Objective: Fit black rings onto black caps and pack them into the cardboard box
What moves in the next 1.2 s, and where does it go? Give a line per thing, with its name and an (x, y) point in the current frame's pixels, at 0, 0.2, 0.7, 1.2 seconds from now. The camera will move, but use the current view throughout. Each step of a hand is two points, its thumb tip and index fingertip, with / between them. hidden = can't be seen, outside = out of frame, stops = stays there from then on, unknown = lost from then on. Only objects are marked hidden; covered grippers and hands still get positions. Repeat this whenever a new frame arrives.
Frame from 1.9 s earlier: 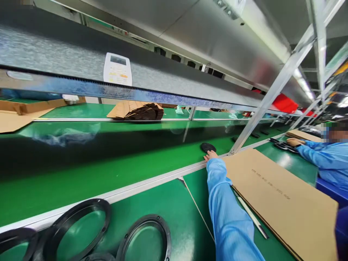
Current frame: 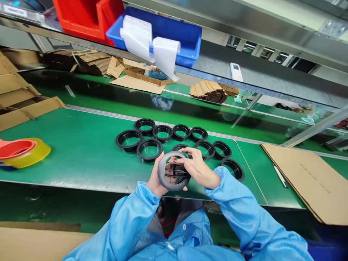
black round vent cap: (174, 171) (187, 171) (209, 172) (221, 183)
left hand: (165, 154)/(180, 157) (178, 153)/(193, 157) (199, 155)/(214, 163) (217, 167)/(225, 172)
right hand: (185, 165)/(174, 162) (203, 162)/(190, 162) (226, 175)/(213, 164) (219, 207)/(221, 164)

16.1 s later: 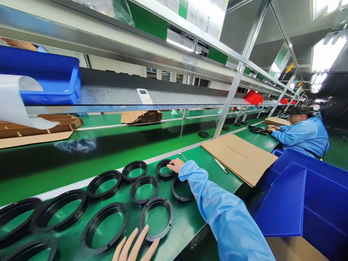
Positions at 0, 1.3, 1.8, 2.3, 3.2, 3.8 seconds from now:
black round vent cap: (204, 134) hidden (192, 129) (138, 156) hidden outside

